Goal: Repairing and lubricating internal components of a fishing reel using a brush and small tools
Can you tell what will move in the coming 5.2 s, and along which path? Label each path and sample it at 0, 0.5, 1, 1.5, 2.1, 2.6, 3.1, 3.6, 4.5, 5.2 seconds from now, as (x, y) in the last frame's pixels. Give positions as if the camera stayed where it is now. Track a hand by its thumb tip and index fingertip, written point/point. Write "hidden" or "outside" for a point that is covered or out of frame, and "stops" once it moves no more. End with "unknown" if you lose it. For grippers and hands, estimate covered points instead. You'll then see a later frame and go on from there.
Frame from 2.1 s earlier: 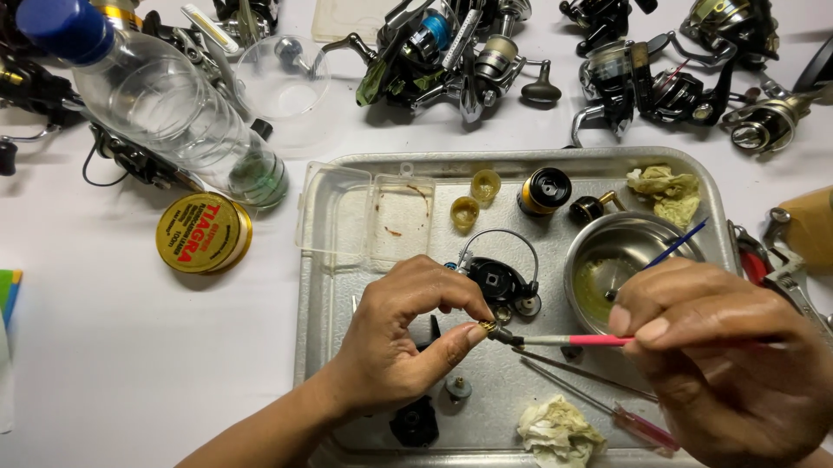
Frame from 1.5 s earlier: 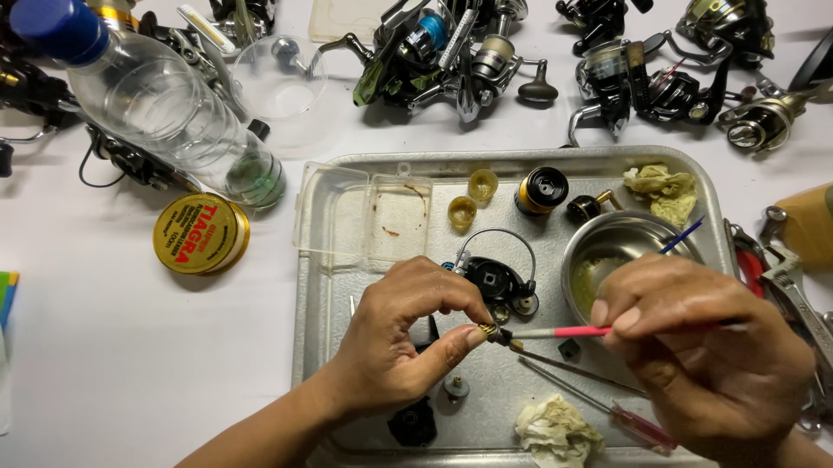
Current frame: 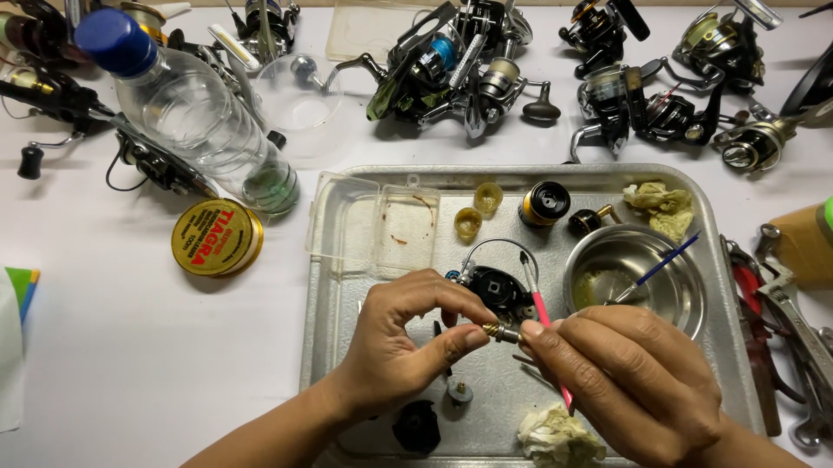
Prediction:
pink-handled small brush: (544, 320) (608, 329) (577, 366) (572, 377) (577, 361) (595, 349) (540, 329) (550, 318) (602, 346) (601, 357)
right hand: (538, 345)/(535, 322) (648, 364)/(634, 341) (591, 396)/(581, 370) (587, 403)/(575, 379) (593, 380)/(584, 362) (630, 362)/(608, 346) (534, 364)/(537, 327) (532, 345)/(537, 323) (671, 367)/(653, 345) (628, 368)/(630, 350)

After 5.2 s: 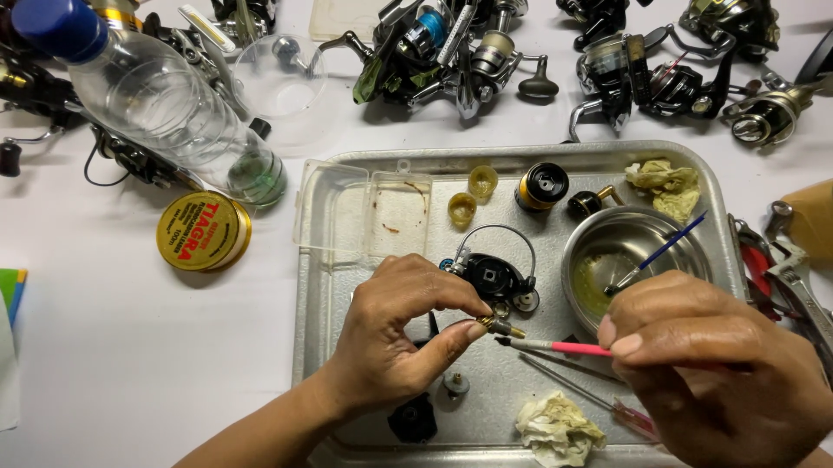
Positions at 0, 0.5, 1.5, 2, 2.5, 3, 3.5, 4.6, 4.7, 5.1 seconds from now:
pink-handled small brush: (596, 350) (596, 250) (537, 188) (537, 299) (532, 323) (584, 293) (564, 328) (540, 298) (525, 295) (525, 294)
brass pinion gear with metal sleeve: (501, 328) (488, 304) (456, 280) (460, 289) (466, 290) (475, 293) (478, 300) (473, 302) (475, 310) (483, 311)
left hand: (485, 324)/(484, 315) (471, 303)/(466, 303) (441, 283)/(430, 291) (447, 284)/(434, 298) (448, 284)/(435, 295) (455, 290)/(450, 295) (460, 296)/(456, 296) (452, 303)/(458, 293) (455, 312)/(455, 299) (465, 313)/(466, 297)
right hand: (625, 361)/(627, 342) (608, 253)/(625, 240) (535, 183)/(541, 173) (562, 307)/(565, 300) (557, 345)/(554, 340) (615, 294)/(616, 288) (580, 345)/(590, 333) (534, 315)/(533, 296) (514, 324)/(517, 294) (509, 319)/(512, 298)

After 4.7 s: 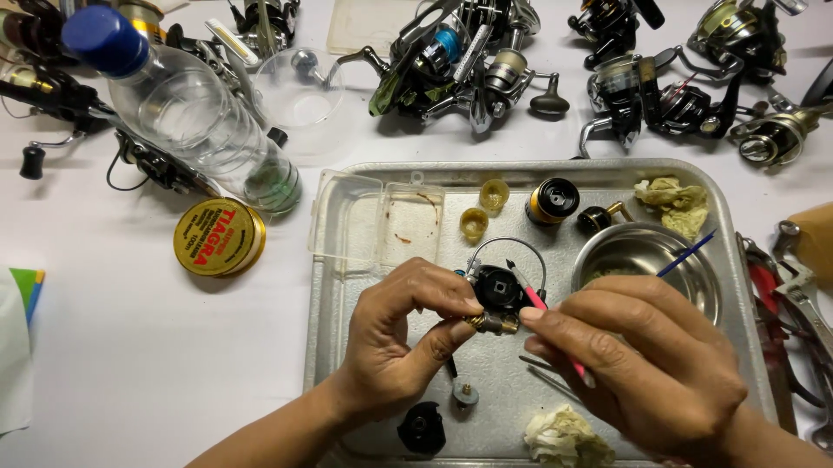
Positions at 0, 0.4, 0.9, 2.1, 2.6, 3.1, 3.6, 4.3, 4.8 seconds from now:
pink-handled small brush: (543, 309) (542, 308) (545, 293) (492, 234) (545, 224) (646, 298) (602, 324) (599, 328) (639, 264)
left hand: (472, 324)/(473, 311) (482, 325)/(483, 310) (479, 314)/(483, 299) (478, 314)/(479, 309) (478, 310)/(479, 305) (487, 317)/(486, 308) (488, 320)/(489, 312) (486, 316)/(487, 308) (484, 308)/(484, 303)
right hand: (531, 337)/(534, 309) (526, 332)/(529, 312) (544, 331)/(532, 304) (498, 249)/(494, 234) (522, 227)/(523, 217) (721, 286)/(736, 272) (631, 328)/(642, 315) (622, 333)/(636, 333) (658, 273)/(694, 262)

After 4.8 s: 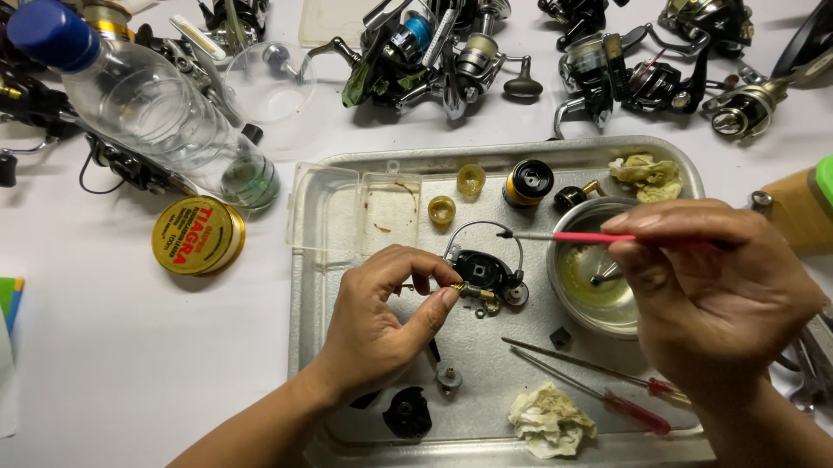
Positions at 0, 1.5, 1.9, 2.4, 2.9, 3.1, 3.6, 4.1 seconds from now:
pink-handled small brush: (601, 238) (482, 222) (486, 219) (480, 221) (489, 221) (497, 222) (529, 199) (418, 135)
brass pinion gear with metal sleeve: (472, 291) (483, 351) (484, 348) (487, 351) (487, 353) (487, 353) (489, 351) hidden
left hand: (453, 290)/(454, 286) (482, 361)/(478, 355) (479, 352)/(471, 349) (477, 343)/(453, 347) (496, 354)/(470, 345) (501, 356)/(472, 346) (488, 355)/(473, 349) (489, 394)/(471, 373)
right hand: (619, 245)/(653, 233) (500, 239)/(485, 224) (509, 235)/(490, 219) (500, 244)/(481, 219) (501, 250)/(493, 219) (517, 239)/(511, 226) (558, 216)/(575, 197) (384, 157)/(351, 127)

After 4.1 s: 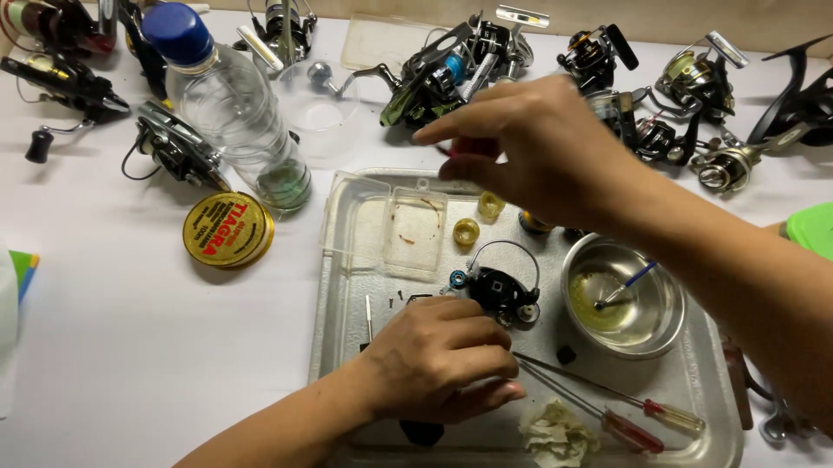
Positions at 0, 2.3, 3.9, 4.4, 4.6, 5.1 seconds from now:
pink-handled small brush: (466, 155) (446, 205) stops
clean white tissue: (8, 312) outside (567, 458) (510, 394) outside (699, 445)
left hand: (527, 386)/(506, 369) outside unknown
right hand: (440, 169)/(418, 140) (722, 317)/(713, 290) outside/(534, 327) outside/(633, 379) (570, 444)/(608, 387) (617, 412)/(598, 380)

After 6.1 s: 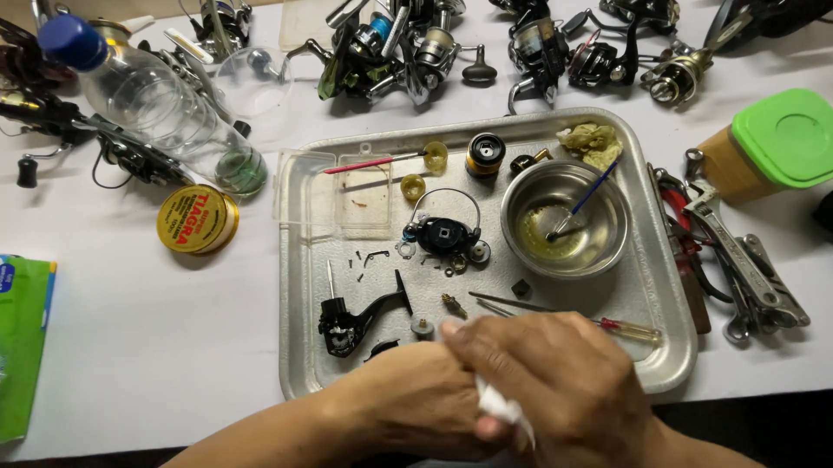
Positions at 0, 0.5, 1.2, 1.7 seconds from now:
clean white tissue: (501, 406) (616, 419) (485, 294) (268, 316)
left hand: (516, 403)/(534, 385) (489, 414)/(530, 280) (437, 287)/(502, 277) (261, 279)/(300, 337)
right hand: (486, 424)/(454, 335) (572, 374)/(566, 309) (461, 385)/(436, 335) (539, 439)/(536, 374)

